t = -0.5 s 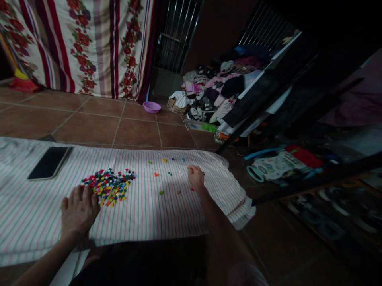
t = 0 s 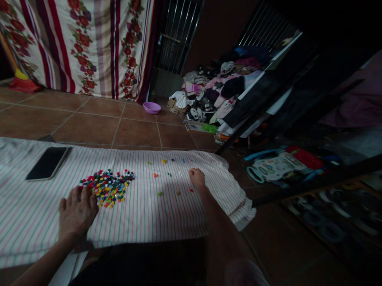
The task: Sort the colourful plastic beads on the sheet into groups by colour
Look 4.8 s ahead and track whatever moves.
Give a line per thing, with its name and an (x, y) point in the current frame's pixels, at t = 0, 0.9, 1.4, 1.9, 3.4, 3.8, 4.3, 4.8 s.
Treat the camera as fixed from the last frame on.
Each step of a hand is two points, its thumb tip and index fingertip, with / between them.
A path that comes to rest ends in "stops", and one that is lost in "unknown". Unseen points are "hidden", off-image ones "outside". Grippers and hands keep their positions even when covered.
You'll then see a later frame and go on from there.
right hand: (192, 173)/(189, 173) (201, 172)/(199, 170) (202, 175)/(198, 173) (199, 175)/(196, 173) (184, 176)/(179, 170) (182, 175)/(178, 174) (181, 175)/(178, 172) (170, 175)/(166, 171)

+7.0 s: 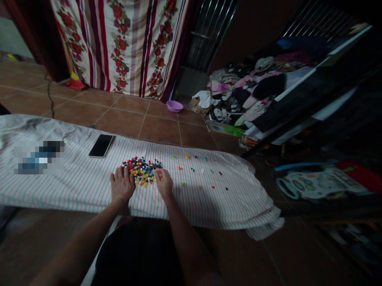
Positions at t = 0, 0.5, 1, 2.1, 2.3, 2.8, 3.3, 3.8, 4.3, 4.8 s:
grey bead: (156, 171) (159, 172) (175, 175) (212, 172) stops
right hand: (157, 174)/(156, 172) (159, 173)/(158, 171) (178, 175)/(178, 173) (213, 174)/(211, 172) (213, 173)/(211, 171) (193, 167)/(190, 166) (154, 172)/(150, 172) (150, 172)/(146, 170) (148, 174)/(146, 171) (147, 173)/(145, 172)

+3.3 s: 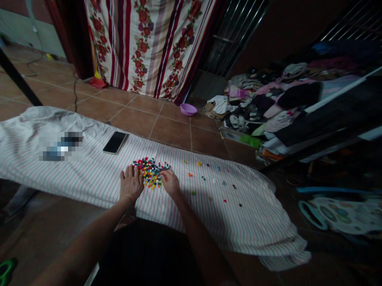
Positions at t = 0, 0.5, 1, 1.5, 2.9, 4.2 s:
grey bead: hidden hidden hidden hidden (178, 172) (225, 184)
right hand: (163, 175)/(159, 175) (159, 174)/(154, 172) (157, 176)/(155, 173) (156, 175)/(154, 174) (179, 175)/(176, 172) (226, 187)/(225, 185)

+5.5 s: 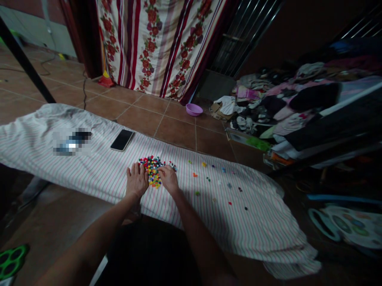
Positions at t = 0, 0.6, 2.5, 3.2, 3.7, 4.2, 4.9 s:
tan bead: hidden hidden hidden (192, 194) (216, 202) stops

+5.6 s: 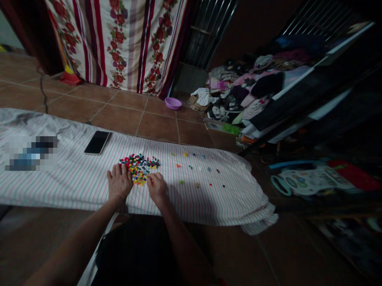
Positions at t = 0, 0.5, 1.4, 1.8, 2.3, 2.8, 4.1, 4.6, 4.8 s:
dark blue bead: hidden hidden hidden hidden hidden hidden (182, 156) (194, 154) (194, 154)
right hand: (149, 179)/(145, 176) (141, 176)/(137, 173) (144, 171)/(141, 168) (143, 171)/(140, 170) (135, 164)/(133, 163) (123, 162)/(123, 162) (181, 157)/(181, 156) (196, 157)/(195, 155) (195, 157)/(194, 154)

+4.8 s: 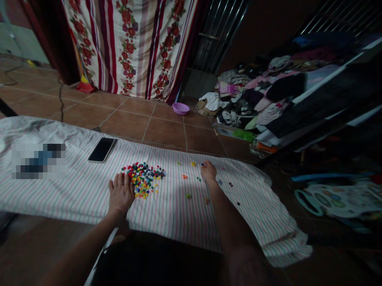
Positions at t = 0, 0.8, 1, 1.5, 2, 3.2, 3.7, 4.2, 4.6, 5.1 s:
greyish purple bead: hidden hidden hidden hidden hidden (142, 181) (158, 178) (173, 176) (198, 174) (222, 170)
right hand: (204, 167)/(203, 163) (204, 168)/(202, 164) (205, 167)/(203, 164) (184, 166)/(181, 165) (141, 186)/(139, 188) (143, 183)/(140, 182) unknown

